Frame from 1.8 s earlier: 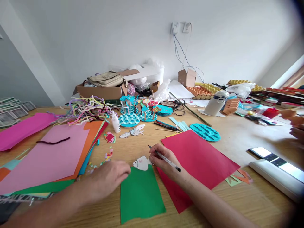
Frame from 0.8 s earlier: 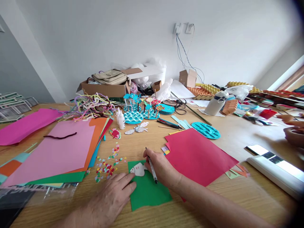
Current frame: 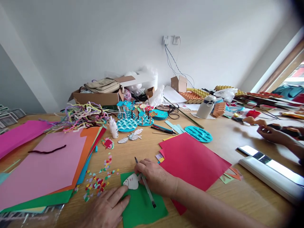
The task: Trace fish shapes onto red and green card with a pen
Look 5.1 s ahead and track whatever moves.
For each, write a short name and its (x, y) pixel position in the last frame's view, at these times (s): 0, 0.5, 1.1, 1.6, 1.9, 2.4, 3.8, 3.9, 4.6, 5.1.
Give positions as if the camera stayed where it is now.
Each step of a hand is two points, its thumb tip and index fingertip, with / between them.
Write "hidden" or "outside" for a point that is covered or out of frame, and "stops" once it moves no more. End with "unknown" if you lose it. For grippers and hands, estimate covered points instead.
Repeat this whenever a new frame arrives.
clear pen with black ends: (145, 183) (152, 151) (158, 171) (160, 171) stops
round white paper fish template: (132, 182) (142, 153) stops
slim striped paper fish template: (123, 140) (123, 140) hidden hidden hidden (128, 147) stops
right hand: (142, 180)/(135, 176) (148, 151)/(146, 147) (153, 161)/(150, 166) (154, 161)/(152, 165) stops

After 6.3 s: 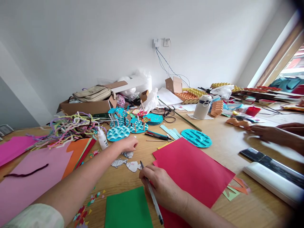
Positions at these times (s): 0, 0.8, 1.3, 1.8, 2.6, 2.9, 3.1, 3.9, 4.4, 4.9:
clear pen with black ends: (151, 192) (151, 190) (152, 184) (148, 175) (147, 179) (148, 191) (148, 195) (143, 201) (139, 205) (151, 214)
small green card sheet: (128, 210) (128, 210) (128, 210) (128, 210) (128, 210) (128, 210) (128, 210) outside stops
long white paper fish template: hidden hidden hidden (126, 144) (123, 182) (123, 195) (124, 200) (123, 204) stops
right hand: (146, 179)/(141, 184) (146, 178)/(141, 183) (147, 174)/(142, 177) (143, 169)/(138, 170) (133, 174)/(137, 170) (136, 187)/(138, 180) (136, 191)/(139, 184) (138, 197)/(136, 190) (139, 198)/(133, 191) (142, 193)/(139, 199)

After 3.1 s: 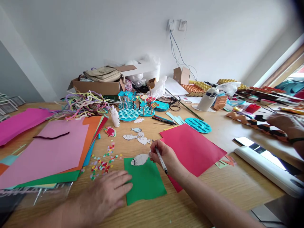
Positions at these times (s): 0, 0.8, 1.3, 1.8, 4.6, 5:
clear pen with black ends: (160, 158) (154, 163) (151, 166) (163, 168) (151, 171) (152, 172)
long white paper fish template: (140, 160) (138, 164) (138, 165) (138, 164) (135, 165) (136, 165)
left hand: (119, 197)/(132, 191) (127, 201)/(135, 182) (135, 192)/(139, 175) (126, 184)/(138, 176) unknown
right hand: (150, 154)/(152, 151) (149, 160)/(148, 156) (150, 162)/(146, 156) (155, 156)/(153, 159) (143, 160)/(141, 166) (144, 161)/(141, 167)

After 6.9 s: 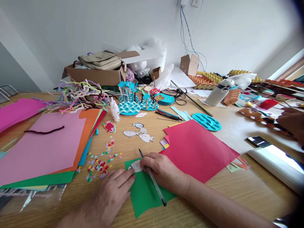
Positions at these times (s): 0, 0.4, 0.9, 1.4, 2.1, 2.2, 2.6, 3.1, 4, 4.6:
clear pen with black ends: (152, 177) (152, 178) (154, 176) (173, 164) (169, 169) (169, 169) (169, 170) (169, 170) (169, 172) (168, 175)
long white paper fish template: (136, 167) (136, 167) (136, 168) (143, 165) stops
left hand: (124, 183)/(138, 177) (113, 164)/(129, 170) (138, 165)/(142, 171) (143, 167)/(142, 173) (141, 167)/(145, 170) stops
right hand: (145, 165)/(141, 170) (145, 165)/(142, 171) (145, 165)/(143, 170) (158, 165)/(156, 163) (156, 167)/(155, 168) (156, 167)/(155, 168) (156, 167)/(155, 168) (156, 168)/(155, 168) (156, 169)/(155, 169) (154, 170)/(152, 170)

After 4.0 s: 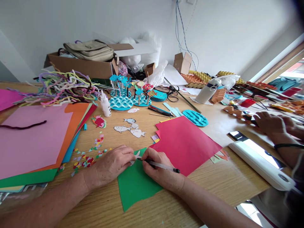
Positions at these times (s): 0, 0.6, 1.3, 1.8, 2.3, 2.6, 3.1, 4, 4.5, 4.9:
clear pen with black ends: (159, 165) (157, 167) (153, 178) (156, 168) (154, 173) (153, 176) (151, 180) (155, 167) (153, 176) (149, 181)
right hand: (146, 163)/(144, 163) (144, 164)/(142, 164) (141, 172)/(138, 173) (144, 163)/(142, 165) (143, 168)/(140, 168) (142, 170)/(139, 170) (139, 172)/(137, 175) (143, 163)/(141, 166) (141, 169)/(139, 171) (138, 173)/(136, 176)

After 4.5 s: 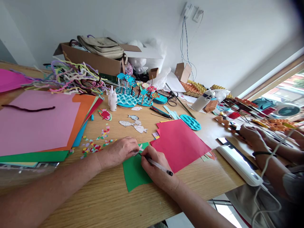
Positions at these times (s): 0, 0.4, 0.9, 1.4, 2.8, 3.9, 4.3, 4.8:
clear pen with black ends: (155, 164) (152, 168) (153, 162) (155, 159) (155, 160) (152, 159) stops
left hand: (138, 152)/(139, 155) (137, 153)/(139, 155) (137, 153)/(136, 157) (137, 153)/(137, 156) (135, 153)/(138, 155) (136, 153)/(134, 158) (134, 153)/(132, 157) (133, 153)/(132, 156)
right hand: (144, 159)/(143, 159) (142, 161)/(140, 163) (140, 160)/(139, 160) (141, 159)/(140, 160) (142, 159)/(142, 161) (138, 160)/(138, 161) (136, 160)/(136, 161) (135, 160)/(135, 160)

